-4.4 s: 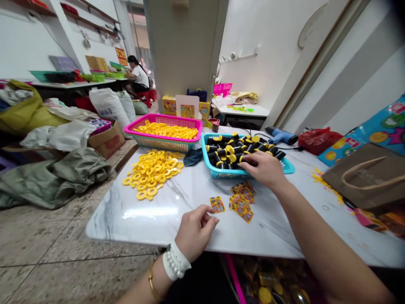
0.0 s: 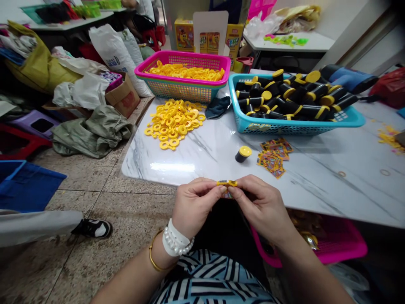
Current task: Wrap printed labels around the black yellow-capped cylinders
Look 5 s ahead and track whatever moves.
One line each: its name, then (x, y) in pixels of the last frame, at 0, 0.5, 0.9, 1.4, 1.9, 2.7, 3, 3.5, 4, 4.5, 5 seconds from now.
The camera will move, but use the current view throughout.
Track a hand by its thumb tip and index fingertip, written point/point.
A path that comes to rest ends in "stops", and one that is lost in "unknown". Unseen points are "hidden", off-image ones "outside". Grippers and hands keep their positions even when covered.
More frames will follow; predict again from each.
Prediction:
yellow printed label sleeve: (227, 184) (222, 190) (222, 189) (214, 184) (225, 180) (223, 185) (230, 186) (231, 190) (240, 190) (239, 187) (264, 199)
black yellow-capped cylinder: hidden hidden hidden (235, 183) (246, 181) (232, 186) (233, 186) (234, 190) (244, 190) (244, 187) (269, 201)
left hand: (225, 188)/(227, 189) (218, 187)/(219, 188) (218, 189)/(218, 190) (220, 187)/(218, 189) (227, 177)/(218, 189) (236, 194)/(229, 180) (243, 192)/(240, 181) (244, 193)/(238, 184) (247, 194)/(243, 185) (247, 195)/(240, 183) (267, 187)/(255, 186)
right hand: (232, 188)/(228, 192) (229, 191)/(225, 196) (228, 190)/(225, 197) (238, 190)/(229, 182) (249, 186)/(249, 172) (236, 198)/(239, 177) (244, 197)/(242, 178) (245, 201)/(246, 188) (249, 202)/(252, 187) (248, 196)/(253, 184) (276, 216)/(279, 204)

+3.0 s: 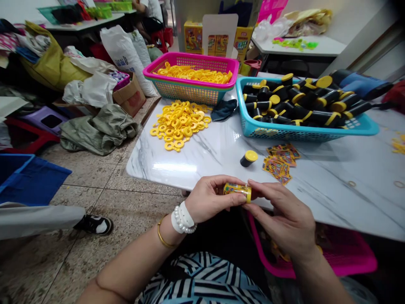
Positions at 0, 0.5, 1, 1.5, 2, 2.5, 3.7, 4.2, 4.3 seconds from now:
yellow printed label sleeve: (235, 191) (236, 195) (245, 196) (245, 193) (271, 207) hidden hidden hidden hidden
black yellow-capped cylinder: (239, 192) (239, 196) (249, 197) (248, 194) (273, 210) hidden hidden hidden hidden
yellow printed label sleeve: hidden hidden hidden hidden hidden hidden (238, 161) (245, 190) (240, 193)
left hand: (248, 199)/(245, 186) (250, 199)/(243, 189) (253, 201)/(248, 190) (252, 202)/(245, 188) (275, 195)/(261, 192) (254, 177)/(250, 177) (233, 164)/(235, 169) (227, 185)/(226, 194) (228, 195)/(230, 198)
right hand: (249, 203)/(249, 184) (250, 207)/(251, 194) (254, 208)/(258, 194) (253, 203)/(259, 191) (282, 225)/(286, 213) (306, 187)/(300, 180) (258, 172)/(260, 169) (251, 184)/(256, 208) (249, 186)/(256, 211)

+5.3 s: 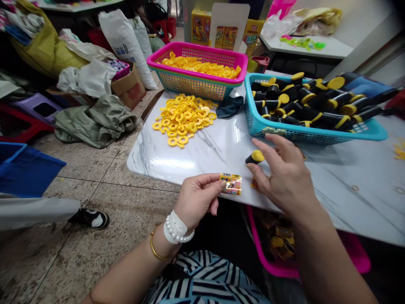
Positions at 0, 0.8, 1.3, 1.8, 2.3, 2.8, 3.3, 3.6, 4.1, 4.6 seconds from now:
black yellow-capped cylinder: (255, 158) (259, 173) (261, 184) (257, 188) (261, 194) (253, 193) (264, 200) (256, 202) (263, 210) (266, 225)
yellow printed label sleeve: (231, 184) (245, 174) (245, 177) (240, 182) (244, 186) (249, 191) (262, 199) (256, 201) (264, 208) (268, 224)
left hand: (230, 183)/(228, 183) (245, 170)/(239, 177) (246, 171)/(240, 178) (244, 175)/(241, 186) (259, 201)/(253, 180) (264, 195)/(259, 185) (267, 206)/(275, 195) (270, 215)/(265, 191) (276, 218)/(265, 208) (275, 214)/(257, 227)

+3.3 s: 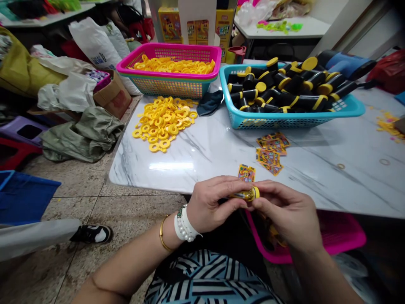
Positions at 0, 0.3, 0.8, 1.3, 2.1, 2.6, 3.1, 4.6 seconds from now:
black yellow-capped cylinder: (248, 193) (243, 197) (251, 204) (255, 219) (253, 215) (257, 232) (256, 224) (268, 248)
yellow printed label sleeve: (244, 193) (239, 196) (247, 203) (252, 218) (249, 213) (254, 229) (252, 222) (265, 244)
left hand: (247, 200)/(255, 188) (251, 209)/(247, 185) (257, 212)/(248, 201) (256, 208)/(243, 222) (258, 209)/(248, 215) (249, 206)/(241, 225) (265, 226)/(254, 224) (275, 221)/(266, 237)
right hand: (250, 200)/(252, 189) (251, 203)/(251, 191) (259, 214)/(254, 197) (256, 234)/(254, 212) (261, 227)/(256, 205) (257, 239)/(254, 227) (260, 237)/(261, 220) (274, 260)/(272, 252)

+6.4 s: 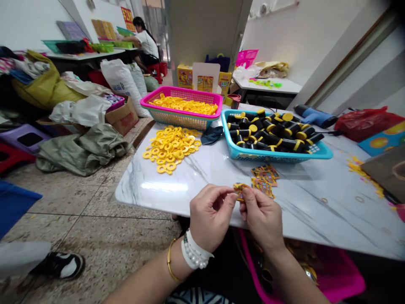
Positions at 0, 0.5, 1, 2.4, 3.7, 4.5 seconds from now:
yellow printed label sleeve: (240, 192) (234, 192) (221, 194) (222, 179) (224, 188) (231, 189)
black yellow-capped cylinder: hidden hidden hidden (240, 182) (237, 192) (234, 190)
left hand: (234, 194)/(235, 194) (232, 194)/(230, 193) (223, 184)/(220, 193) (223, 175)/(221, 178) (229, 194)/(223, 179) (250, 202)/(240, 189)
right hand: (244, 189)/(240, 206) (235, 197)/(237, 213) (244, 159)/(244, 167) (237, 187)/(231, 171) (235, 201)/(236, 188) (240, 205)/(242, 195)

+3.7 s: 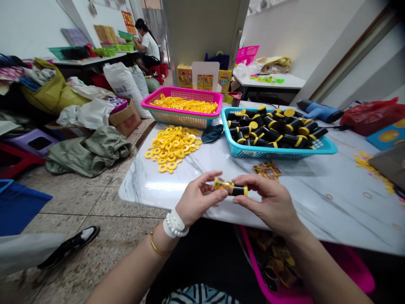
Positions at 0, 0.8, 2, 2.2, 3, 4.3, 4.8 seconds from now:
yellow printed label sleeve: (223, 186) (230, 187) (234, 202) (232, 204) (236, 207) (237, 172) (225, 162)
black yellow-capped cylinder: (237, 190) (233, 188) (238, 203) (236, 204) (239, 207) (240, 172) (228, 162)
left hand: (229, 192)/(223, 177) (249, 200)/(240, 187) (239, 201)/(233, 198) (237, 207)/(237, 202) (240, 215)/(243, 205) (248, 179)/(244, 170) (233, 159)/(229, 162)
right hand: (235, 198)/(235, 186) (240, 202)/(241, 192) (244, 215)/(243, 196) (244, 217)/(242, 201) (242, 213)/(243, 203) (237, 160)/(239, 166) (235, 169)/(232, 158)

